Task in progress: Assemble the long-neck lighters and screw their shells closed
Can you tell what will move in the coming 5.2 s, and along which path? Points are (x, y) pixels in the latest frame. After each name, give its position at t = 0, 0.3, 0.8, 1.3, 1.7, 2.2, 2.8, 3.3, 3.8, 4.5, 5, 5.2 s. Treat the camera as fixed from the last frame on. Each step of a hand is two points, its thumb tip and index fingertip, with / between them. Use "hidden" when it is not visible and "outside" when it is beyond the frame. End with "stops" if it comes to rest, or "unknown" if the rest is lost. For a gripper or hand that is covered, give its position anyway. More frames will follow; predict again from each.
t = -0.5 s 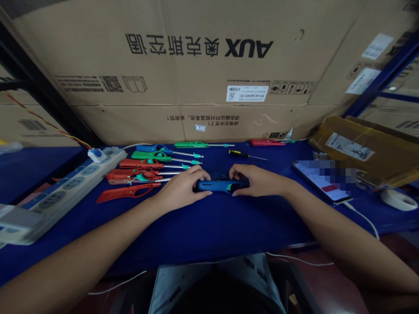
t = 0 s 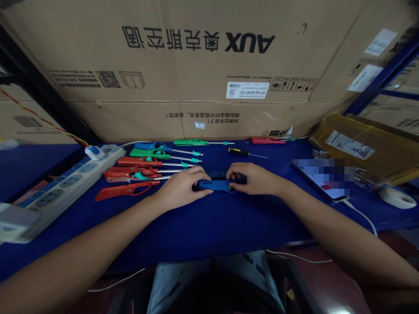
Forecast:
blue lighter shell half with trigger guard: (218, 185) (219, 185) (218, 185) (220, 185) (220, 185) (220, 187) (221, 189) (222, 188) (224, 197) (221, 203) stops
metal lighter neck with wires: hidden hidden hidden (264, 184) (251, 177) (245, 177) (244, 177) (243, 177) (245, 177) (246, 178) (247, 179) hidden
left hand: (210, 192)/(210, 184) (210, 191)/(210, 183) (210, 192)/(210, 184) (212, 192)/(211, 182) (210, 190)/(212, 182) (214, 191)/(219, 183) (215, 193)/(220, 184) (216, 194)/(222, 184) (216, 199)/(221, 193) (211, 183)/(213, 175) (211, 184)/(210, 180) (215, 211)/(213, 196)
right hand: (232, 185)/(228, 182) (232, 188)/(229, 181) (233, 187)/(231, 183) (248, 185)/(244, 183) (245, 183)/(237, 180) (234, 187)/(229, 185) (234, 187)/(230, 188) (233, 181)/(232, 183) (237, 179)/(230, 180) (234, 185)/(239, 178) (237, 185)/(239, 184) (236, 178)/(239, 176)

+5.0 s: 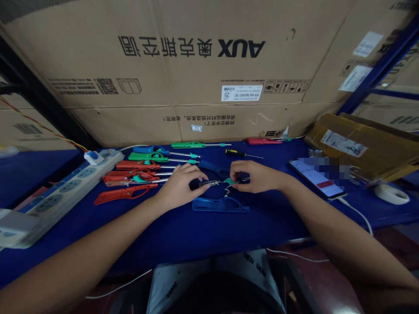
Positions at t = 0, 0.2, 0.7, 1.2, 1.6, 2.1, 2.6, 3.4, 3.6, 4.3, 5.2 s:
blue lighter shell half with trigger guard: (219, 205) (220, 204) (221, 205) (221, 205) (222, 198) (222, 199) (222, 199) (222, 196) stops
blue lighter shell half: (215, 169) (215, 169) (216, 170) (224, 162) (218, 159) stops
small green trigger: (230, 181) (230, 182) (230, 182) (229, 180) (227, 172) (224, 171) stops
clear gas canister: (208, 183) (212, 184) (211, 185) (208, 182) (213, 180) (211, 181) (212, 176) (225, 152) (217, 171) (213, 177) (213, 179)
left hand: (209, 185)/(208, 181) (213, 211)/(210, 197) (214, 193)/(214, 189) (210, 186)/(209, 183) (217, 204)/(211, 195) (207, 183)/(209, 182) (209, 178)/(212, 174) (212, 202)/(214, 193) (214, 204)/(213, 194) (211, 182)/(211, 179) (210, 182)/(213, 180)
right hand: (234, 185)/(236, 184) (233, 179)/(236, 176) (231, 172)/(231, 169) (231, 177)/(228, 173) (224, 177)/(222, 173) (226, 172)/(229, 173) (218, 181)/(215, 177) (227, 160)/(231, 158) (222, 177)/(223, 174) (222, 181)/(222, 180) (225, 180)/(225, 182)

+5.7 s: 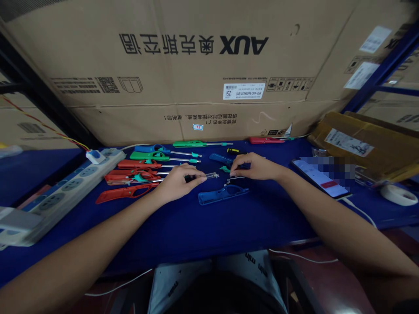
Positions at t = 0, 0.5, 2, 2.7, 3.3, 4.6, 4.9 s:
clear gas canister: (209, 175) (214, 176) (211, 182) (215, 182) (220, 175) (222, 184) (222, 185)
metal lighter neck with wires: (240, 178) hidden (249, 178) (246, 179) (241, 173) (248, 189) (247, 193)
left hand: (207, 178)/(208, 178) (210, 180)/(212, 177) (209, 185)/(209, 176) (214, 212)/(216, 198) (224, 181)/(227, 173) (225, 187)/(227, 182) (215, 207)/(219, 191)
right hand: (230, 176)/(231, 176) (224, 179)/(223, 178) (247, 175)/(241, 173) (243, 182)/(243, 182) (236, 175)/(238, 171) (230, 190)/(228, 187) (233, 192)/(230, 188)

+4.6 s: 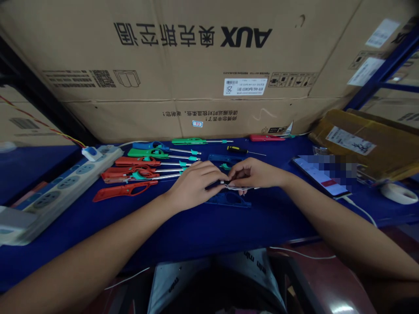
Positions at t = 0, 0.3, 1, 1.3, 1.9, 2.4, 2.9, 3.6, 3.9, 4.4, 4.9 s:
blue lighter shell half with trigger guard: (226, 200) (226, 199) (226, 191) (226, 190) (225, 190) (226, 190) (226, 189) (224, 187) (224, 188) (226, 187) (232, 185)
metal lighter neck with wires: (249, 188) (248, 191) (252, 192) (245, 191) (247, 190) (249, 190) (260, 187) (263, 184) (256, 183) stops
left hand: (225, 185)/(228, 181) (215, 205)/(219, 189) (219, 197)/(216, 188) (220, 197)/(218, 184) (221, 197)/(218, 190) (220, 196)/(215, 190) (218, 195)/(215, 188) (219, 191)/(220, 185) (218, 192)/(220, 186) (233, 190)/(233, 183) (235, 182)/(241, 182)
right hand: (230, 188)/(228, 186) (233, 190)/(230, 187) (229, 186)/(222, 183) (229, 186)/(220, 186) (228, 186)/(222, 192) (226, 186)/(228, 186) (234, 174)/(237, 176) (252, 186)/(252, 183) (252, 187)/(251, 184) (252, 186)/(251, 184) (249, 189)/(249, 186)

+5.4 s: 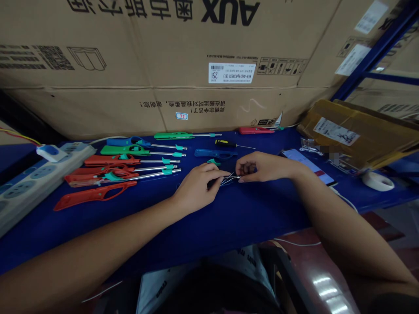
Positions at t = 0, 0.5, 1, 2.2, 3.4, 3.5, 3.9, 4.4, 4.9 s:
blue lighter shell half with trigger guard: (219, 182) (219, 182) (219, 182) (219, 182) (219, 182) (219, 182) (219, 182) (220, 182) (208, 184)
left hand: (221, 178)/(232, 176) (228, 186)/(233, 176) (222, 178)/(230, 176) (225, 183)/(232, 176) (229, 185)/(231, 177) (226, 184)/(230, 176) (225, 181)/(230, 181) (225, 187)/(231, 171) (207, 187)/(212, 176)
right hand: (239, 183)/(239, 179) (239, 182)/(238, 180) (239, 182)/(238, 179) (239, 180)/(239, 179) (236, 181)/(235, 179) (236, 180)/(235, 178) (234, 179)/(233, 179) (228, 182)/(234, 179) (227, 181)/(232, 180)

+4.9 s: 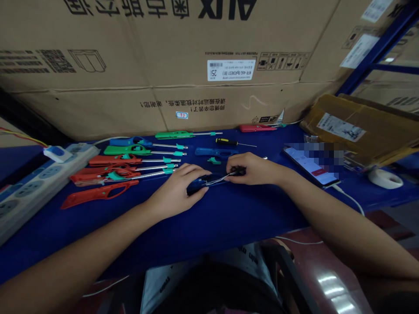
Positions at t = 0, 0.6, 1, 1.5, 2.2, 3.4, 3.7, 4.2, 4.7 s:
metal lighter neck with wires: (239, 171) (234, 173) (234, 174) stops
left hand: (207, 186)/(212, 175) (207, 185)/(216, 181) (209, 187)/(215, 183) (215, 182)/(216, 184) (217, 181)/(218, 182) stops
right hand: (227, 179)/(231, 178) (224, 185)/(221, 178) (226, 178)/(224, 180) (222, 184)/(220, 180) (223, 181)/(221, 182) (223, 181)/(219, 182) (223, 182)/(218, 184) (224, 181)/(220, 181) (223, 183)/(220, 181)

